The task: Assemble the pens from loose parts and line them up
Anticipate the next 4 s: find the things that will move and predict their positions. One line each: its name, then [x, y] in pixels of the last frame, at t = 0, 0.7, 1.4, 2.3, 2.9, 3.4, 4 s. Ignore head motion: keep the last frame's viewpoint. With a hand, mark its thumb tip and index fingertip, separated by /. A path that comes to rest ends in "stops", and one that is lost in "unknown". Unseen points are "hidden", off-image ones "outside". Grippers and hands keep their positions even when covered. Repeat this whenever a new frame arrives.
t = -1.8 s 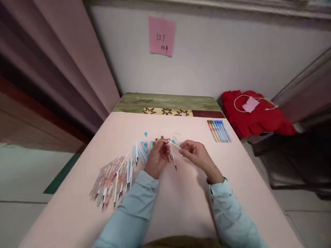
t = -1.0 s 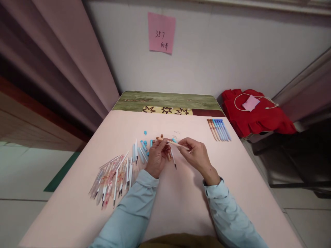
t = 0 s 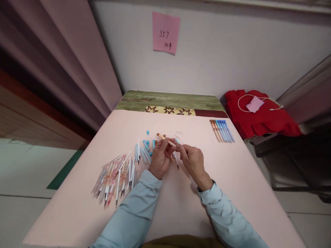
left hand: [168, 139]/[169, 139] [165, 138]/[165, 138] [166, 139]/[167, 139] [169, 140]/[171, 141] [170, 141]/[172, 144] stops
right hand: [178, 144]/[178, 155] [177, 145]/[176, 151] [173, 148]/[178, 149] [176, 148]/[178, 149] [172, 150]/[175, 156] [174, 151]/[174, 153] [174, 147]/[171, 156]

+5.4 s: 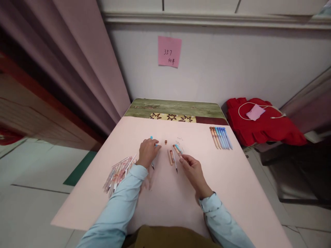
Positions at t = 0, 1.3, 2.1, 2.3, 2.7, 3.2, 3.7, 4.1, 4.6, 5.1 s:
brown and peach pen: [179, 154] [173, 153] [174, 153] [173, 154] [173, 155] [173, 154] [174, 154] [205, 133] [209, 132] [210, 133]
left hand: [159, 146]/[159, 144] [165, 137]/[165, 135] [169, 140]/[167, 137] [169, 141]/[167, 139] [170, 141]/[168, 140] [174, 146]/[169, 139] [174, 146]/[168, 136] [175, 179]/[176, 176] [175, 184]/[177, 181] [175, 183]/[176, 180]
right hand: [181, 159]/[179, 157] [176, 160]/[174, 162] [177, 161]/[174, 164] [177, 162]/[174, 165] [176, 162]/[172, 165] [175, 165]/[177, 163] [178, 167]/[179, 165] [208, 145]/[208, 145] [213, 141]/[213, 141] [213, 140]/[213, 142]

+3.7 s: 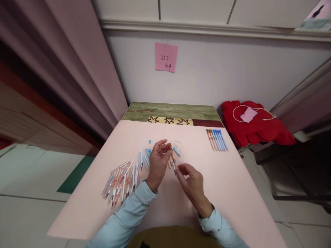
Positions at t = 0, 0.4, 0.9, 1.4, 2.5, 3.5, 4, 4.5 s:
brown and peach pen: [173, 158] [202, 136] [206, 135] [207, 136] [209, 141] stops
left hand: [173, 150]/[167, 141] [175, 182]/[176, 179] [175, 187]/[177, 184] [174, 186]/[176, 183] [172, 186]/[175, 183] [171, 169]/[169, 156] [173, 168]/[171, 155] [170, 164]/[172, 165]
right hand: [177, 171]/[178, 169] [205, 148]/[206, 148] [210, 144]/[210, 144] [210, 143]/[210, 144] [179, 163]/[177, 164] [180, 163]/[178, 165] [176, 168]/[177, 169] [179, 168]/[181, 169]

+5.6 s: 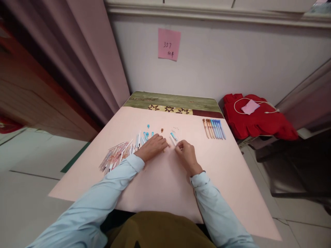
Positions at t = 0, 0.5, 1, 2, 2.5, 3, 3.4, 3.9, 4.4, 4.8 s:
white pen refill: [174, 142] [191, 135] [189, 132] [175, 139] [172, 143] [170, 144] [173, 140] [185, 132] stops
left hand: [165, 147]/[165, 149] [171, 137]/[172, 137] [177, 145]/[179, 143] [172, 140]/[172, 139] [167, 137]/[167, 134] [163, 135]/[166, 138] [160, 134]/[165, 136] [158, 134]/[157, 133] [135, 129]/[135, 131] [163, 138]/[165, 140]
right hand: [178, 148]/[176, 148] [190, 135]/[191, 136] [188, 134]/[188, 138] [181, 138]/[179, 137] [171, 147]/[172, 147] [171, 148]/[171, 148] [173, 144]/[173, 144] [184, 138]/[184, 138] stops

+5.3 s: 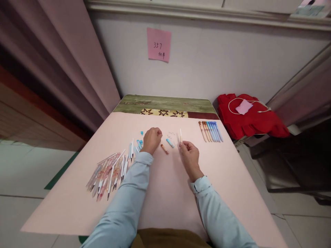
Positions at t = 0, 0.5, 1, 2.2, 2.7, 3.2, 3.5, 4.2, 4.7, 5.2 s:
short brown pen top section: [164, 149] [164, 149] hidden [171, 148] [175, 153] [173, 150] [160, 141] stops
white pen refill: [181, 138] [179, 137] [180, 137] hidden hidden hidden [173, 138] stops
left hand: [159, 135]/[162, 136] [145, 133]/[147, 133] [168, 147]/[158, 136] [170, 143]/[172, 146] [174, 148]/[176, 151] [171, 145]/[173, 147] [158, 140]/[158, 138] [161, 140]/[161, 139] stops
right hand: [182, 144]/[180, 144] [180, 143]/[179, 144] [182, 142]/[181, 142] [177, 142]/[175, 142] [175, 145]/[173, 143] [175, 145]/[173, 143] [174, 140]/[175, 137] [170, 141]/[171, 141] [168, 142]/[167, 142] [170, 141]/[170, 141]

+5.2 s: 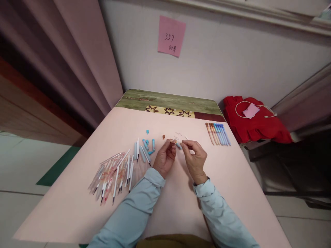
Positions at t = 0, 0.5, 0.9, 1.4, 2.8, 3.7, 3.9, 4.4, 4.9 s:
right hand: [184, 144]/[183, 143] [188, 133]/[187, 134] [184, 134]/[183, 136] [185, 141]/[185, 143] [182, 144]/[183, 150] [179, 136]/[178, 138] [178, 137]/[180, 137] [182, 141]/[182, 140] [182, 142]/[182, 141]

